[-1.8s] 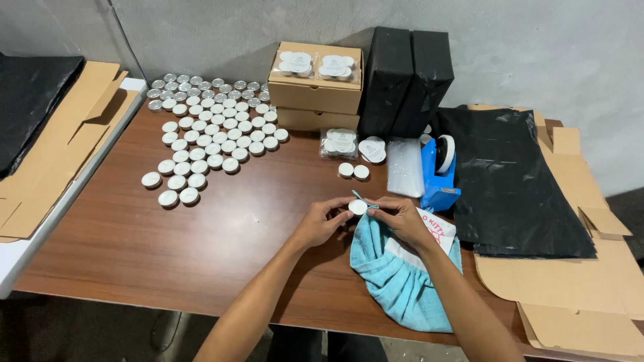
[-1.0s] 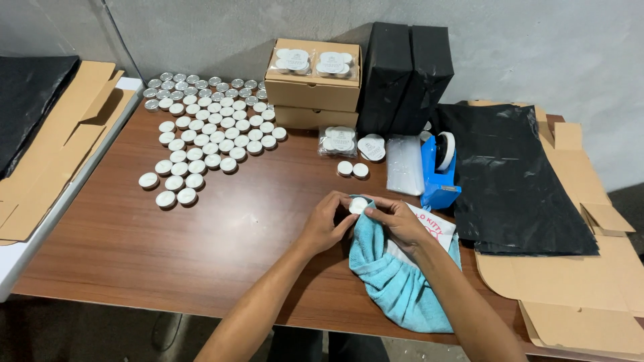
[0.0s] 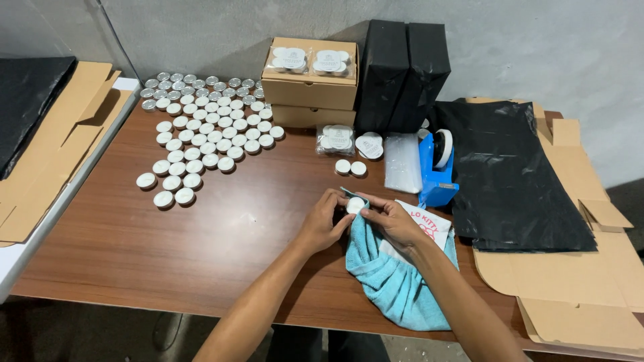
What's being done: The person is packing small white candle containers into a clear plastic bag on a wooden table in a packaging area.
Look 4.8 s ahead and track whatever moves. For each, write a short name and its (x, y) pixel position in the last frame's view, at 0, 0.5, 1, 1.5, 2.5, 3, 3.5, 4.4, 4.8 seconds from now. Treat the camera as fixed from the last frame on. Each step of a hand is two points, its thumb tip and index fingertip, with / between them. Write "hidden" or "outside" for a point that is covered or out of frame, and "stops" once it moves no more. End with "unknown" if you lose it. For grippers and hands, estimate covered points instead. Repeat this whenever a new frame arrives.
white tealight candle: (355, 205) (355, 204) (327, 186) (326, 168) stops
white tealight candle: (225, 164) (225, 164) (225, 164) (225, 164) (225, 164) (225, 164) (225, 164) (228, 164) (336, 180)
left hand: (355, 216)/(345, 207) (354, 214)/(344, 206) (326, 194)/(318, 185) (325, 177)/(317, 167) unknown

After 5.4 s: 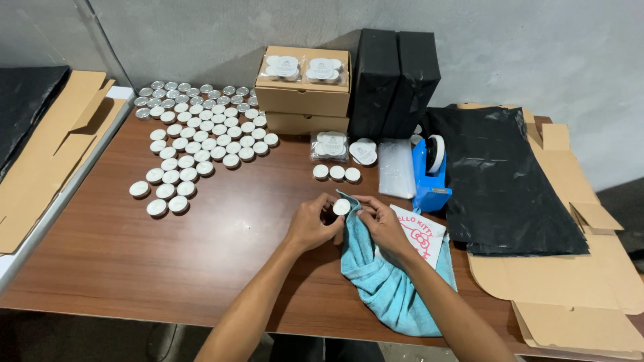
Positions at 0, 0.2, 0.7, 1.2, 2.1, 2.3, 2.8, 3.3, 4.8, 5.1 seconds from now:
right hand: (357, 214)/(349, 196) (353, 215)/(346, 196) (351, 220)/(348, 203) (352, 219)/(349, 205) (350, 223)/(347, 205) (353, 219)/(350, 208) stops

